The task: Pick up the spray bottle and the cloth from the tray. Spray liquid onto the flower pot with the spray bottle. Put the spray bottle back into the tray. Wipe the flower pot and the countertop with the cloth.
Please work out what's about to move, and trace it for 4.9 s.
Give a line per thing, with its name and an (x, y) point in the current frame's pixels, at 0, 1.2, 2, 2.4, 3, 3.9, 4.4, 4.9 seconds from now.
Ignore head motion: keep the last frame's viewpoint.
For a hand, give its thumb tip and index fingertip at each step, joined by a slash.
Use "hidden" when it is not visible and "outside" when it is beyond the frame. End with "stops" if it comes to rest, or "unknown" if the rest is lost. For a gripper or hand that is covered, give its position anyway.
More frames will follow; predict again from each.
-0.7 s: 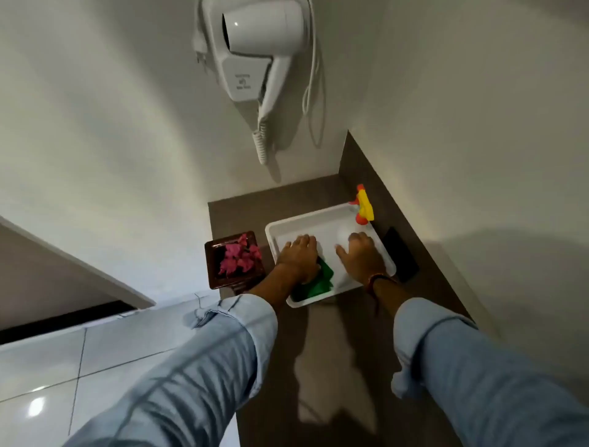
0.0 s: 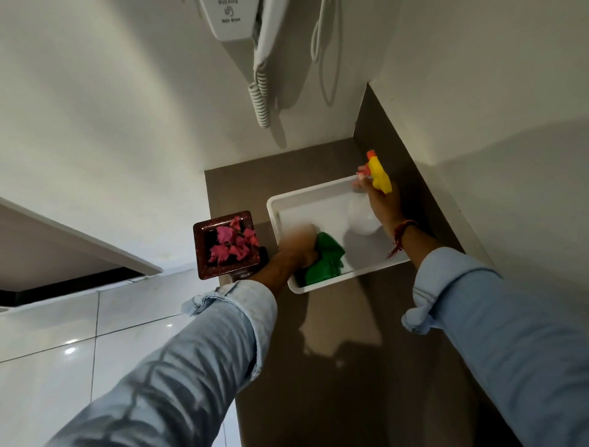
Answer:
white spray bottle with yellow trigger head: (370, 198) (297, 353) (292, 378) (308, 341) (339, 235) (339, 253) stops
green cloth: (322, 259) (233, 349) (205, 358) (193, 343) (190, 322) (224, 342) (231, 351) (260, 321)
left hand: (316, 254)/(312, 236) (227, 344)/(220, 324) (195, 357)/(186, 343) (185, 341)/(175, 330) (178, 322)/(173, 313) (213, 336)/(214, 317) (224, 344)/(228, 319) (217, 305)/(199, 233)
right hand: (361, 178)/(368, 160) (262, 321)/(268, 309) (250, 346)/(260, 331) (288, 298)/(290, 303) (331, 209)/(337, 197) (293, 290)/(310, 278) (240, 344)/(235, 324) (261, 312)/(274, 295)

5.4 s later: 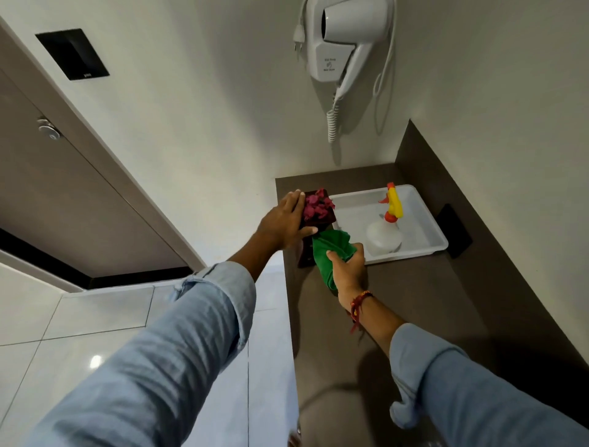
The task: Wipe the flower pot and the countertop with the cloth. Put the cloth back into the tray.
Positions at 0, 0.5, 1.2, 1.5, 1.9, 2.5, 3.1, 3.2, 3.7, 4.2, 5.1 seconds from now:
green cloth: (332, 254) (338, 234) (302, 259) (336, 236) (324, 238) (309, 255) (333, 255) (328, 249) (310, 253) (304, 281) (366, 245)
left hand: (317, 230)/(300, 193) (302, 218)/(295, 194) (304, 219)/(296, 196) (303, 218)/(295, 195) (305, 219)/(296, 196) (305, 218)/(296, 196) (304, 219)/(295, 196) (304, 219)/(296, 196) (304, 218)/(296, 196) (303, 219)/(295, 196) (353, 243)/(349, 243)
right hand: (331, 252)/(344, 249) (337, 241)/(349, 230) (306, 261)/(312, 251) (330, 240)/(344, 231) (313, 245)/(326, 237) (296, 263)/(305, 253) (332, 262)/(343, 255) (322, 257)/(334, 249) (296, 260)/(309, 249) (313, 271)/(307, 265) (370, 234)/(368, 224)

